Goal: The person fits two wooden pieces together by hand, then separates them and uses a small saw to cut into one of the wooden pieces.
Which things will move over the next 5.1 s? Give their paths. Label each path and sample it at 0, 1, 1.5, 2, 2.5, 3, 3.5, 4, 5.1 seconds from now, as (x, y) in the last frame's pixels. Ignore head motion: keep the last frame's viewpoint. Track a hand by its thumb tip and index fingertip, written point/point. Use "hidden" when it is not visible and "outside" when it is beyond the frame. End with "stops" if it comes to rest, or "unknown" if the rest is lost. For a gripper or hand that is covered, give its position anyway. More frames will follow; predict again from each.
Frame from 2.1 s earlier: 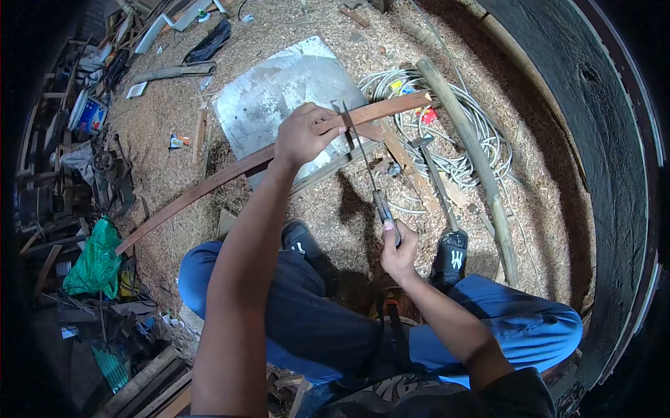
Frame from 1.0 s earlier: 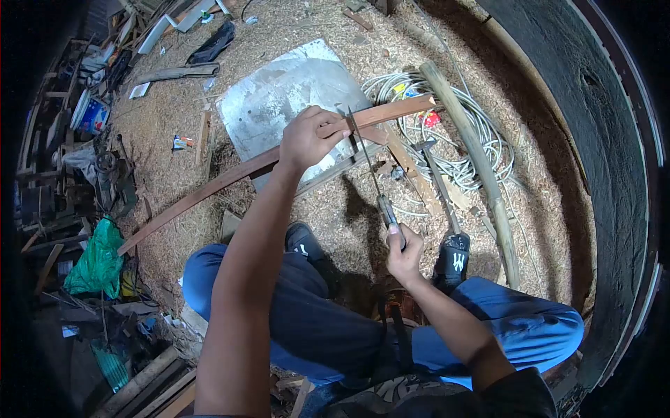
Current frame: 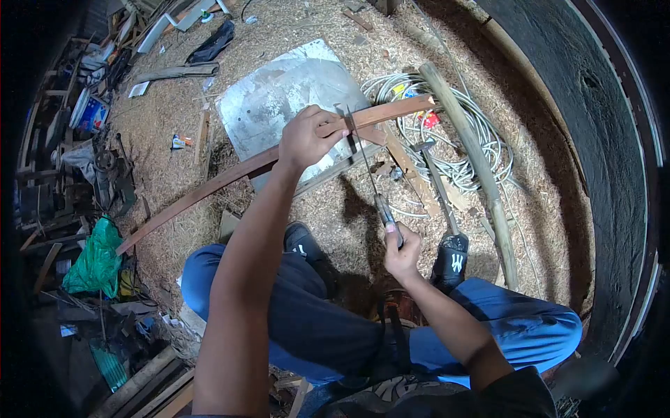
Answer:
small hand saw: (374, 184) (376, 176) (378, 183) (375, 173) (376, 184) (383, 165) (379, 176) stops
right hand: (388, 221)/(393, 240) (391, 213)/(396, 234) (392, 217)/(395, 235) (390, 212)/(394, 230) (391, 218)/(398, 239) (401, 211)/(402, 232) (395, 217)/(390, 228) (396, 216)/(393, 232) (394, 208)/(392, 235)

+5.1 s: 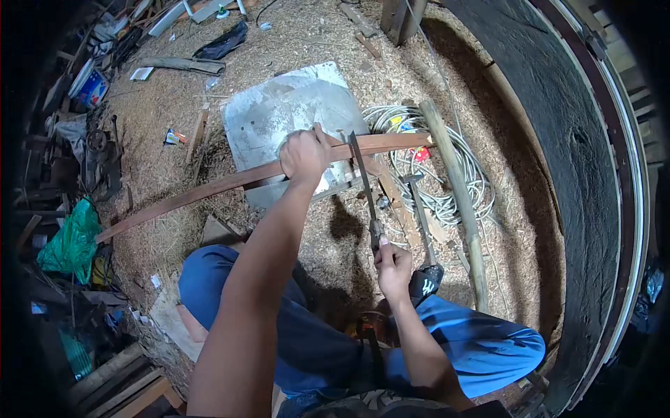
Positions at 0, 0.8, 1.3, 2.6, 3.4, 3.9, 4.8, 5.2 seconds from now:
small hand saw: (372, 205) (367, 202) (369, 211) (366, 192) (370, 210) (368, 200) (365, 186) (365, 191)
right hand: (382, 236)/(377, 261) (379, 228)/(376, 254) (381, 236)/(374, 261) (380, 221)/(373, 246) (380, 237)/(374, 262) (378, 230)/(375, 250) (377, 217)/(372, 242) (378, 222)/(375, 246)

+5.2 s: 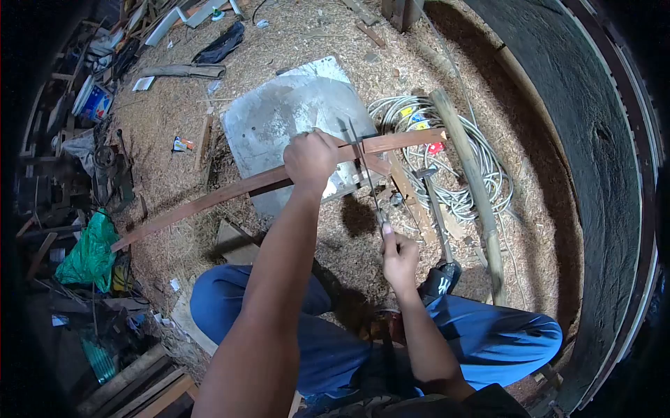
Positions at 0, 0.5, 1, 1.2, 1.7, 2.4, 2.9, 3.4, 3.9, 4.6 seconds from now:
small hand saw: (374, 194) (379, 213) (385, 210) (383, 211) (451, 195) (380, 207) (378, 209) (378, 213) (385, 211) (374, 199)
right hand: (387, 227)/(385, 251) (390, 242)/(388, 267) (395, 243)/(390, 267) (395, 245)/(389, 266) (442, 234)/(422, 249) (393, 241)/(387, 261) (392, 241)/(386, 263) (389, 244)/(387, 267) (397, 241)/(392, 266) (386, 229)/(385, 253)

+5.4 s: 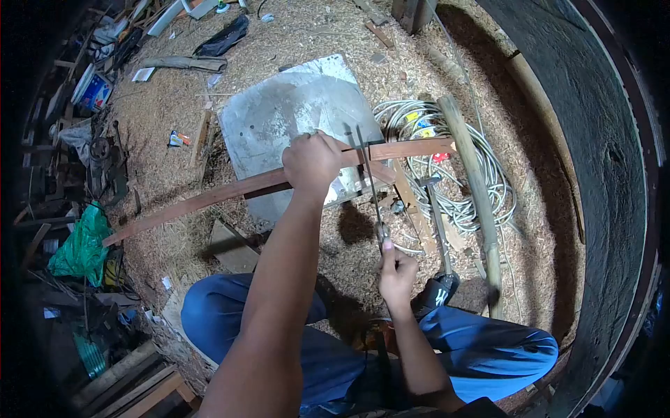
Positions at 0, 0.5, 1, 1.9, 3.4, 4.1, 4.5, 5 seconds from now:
small hand saw: (378, 206) (381, 225) (375, 203) (377, 211) (377, 207) (373, 193) (373, 194) (378, 221)
right hand: (390, 241)/(381, 267) (390, 256)/(385, 280) (387, 236)/(383, 264) (390, 243)/(383, 272) (388, 240)/(384, 268) (386, 228)/(383, 257) (389, 226)/(382, 258) (391, 250)/(381, 282)

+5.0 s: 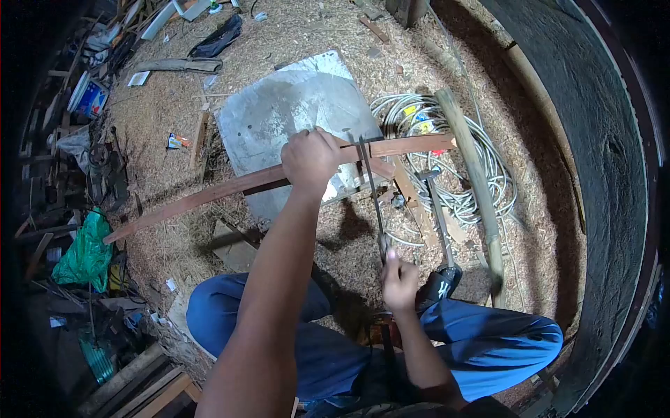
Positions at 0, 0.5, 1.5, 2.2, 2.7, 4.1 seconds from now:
small hand saw: (379, 216) (380, 214) (376, 198) (373, 191) (379, 213) (374, 190)
right hand: (392, 245)/(384, 277) (390, 248)/(386, 275) (388, 235)/(384, 263) (388, 224)/(384, 252) (388, 243)/(383, 270) (387, 226)/(383, 256)

